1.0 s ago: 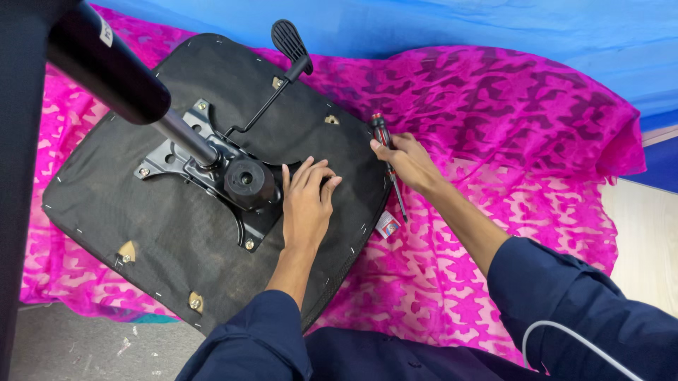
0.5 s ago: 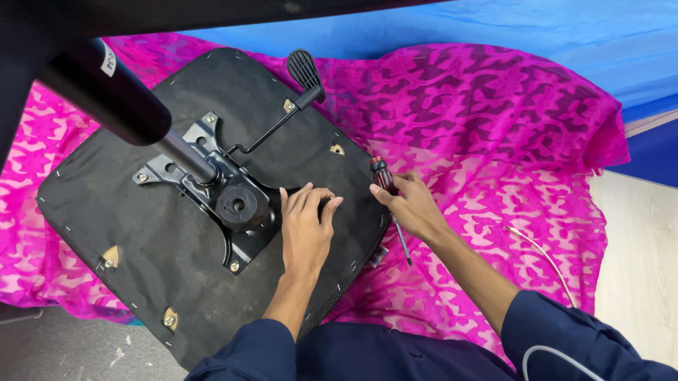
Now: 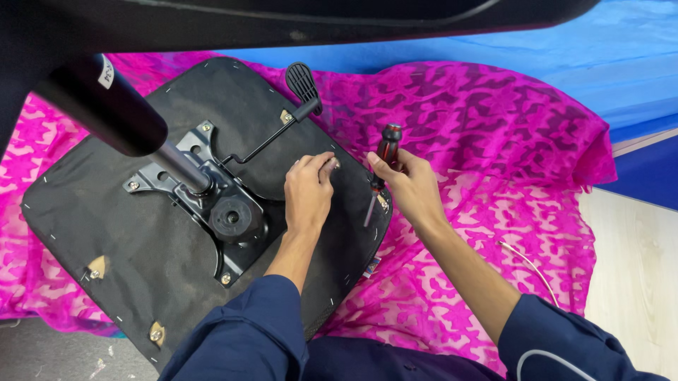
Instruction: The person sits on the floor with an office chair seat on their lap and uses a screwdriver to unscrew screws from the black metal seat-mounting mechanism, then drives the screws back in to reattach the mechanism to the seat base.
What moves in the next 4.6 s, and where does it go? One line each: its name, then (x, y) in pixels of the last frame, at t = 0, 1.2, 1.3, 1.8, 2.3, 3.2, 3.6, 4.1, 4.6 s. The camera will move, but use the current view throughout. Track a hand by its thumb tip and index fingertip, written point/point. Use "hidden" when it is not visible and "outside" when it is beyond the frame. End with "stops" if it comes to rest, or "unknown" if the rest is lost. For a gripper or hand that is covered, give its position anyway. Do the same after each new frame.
red and black screwdriver: (382, 167) (395, 154) (395, 155) (394, 155) (395, 150) (397, 150) (396, 150) (394, 149) (386, 146)
small metal screw: (335, 163) (335, 163) (335, 163) (335, 152) (334, 151) (344, 152) stops
right hand: (372, 157)/(380, 171) (395, 146)/(392, 155) (395, 148)/(393, 156) (395, 149)/(392, 160) (397, 148)/(401, 150) (399, 148)/(403, 152) (396, 149)/(400, 148) (390, 152)/(395, 146) (374, 147)/(386, 144)

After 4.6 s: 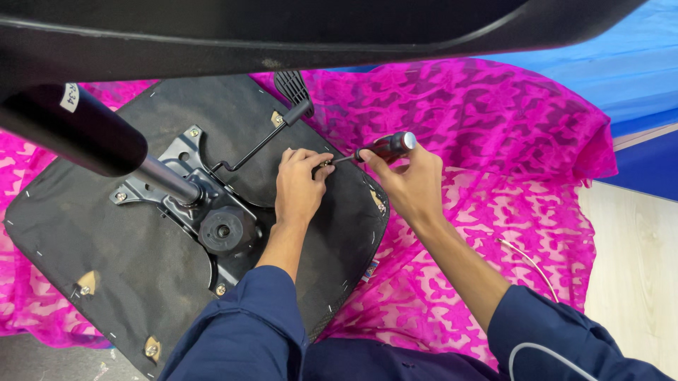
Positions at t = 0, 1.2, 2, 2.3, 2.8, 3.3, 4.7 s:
red and black screwdriver: (376, 150) (340, 144) (341, 155) (324, 150) (344, 147) (331, 141) (335, 157)
right hand: (364, 152)/(377, 148) (334, 145)/(328, 107) (313, 142)/(326, 145) (312, 153)/(310, 132) (319, 126)/(335, 128) (317, 142)/(317, 120) (312, 162)/(317, 141)

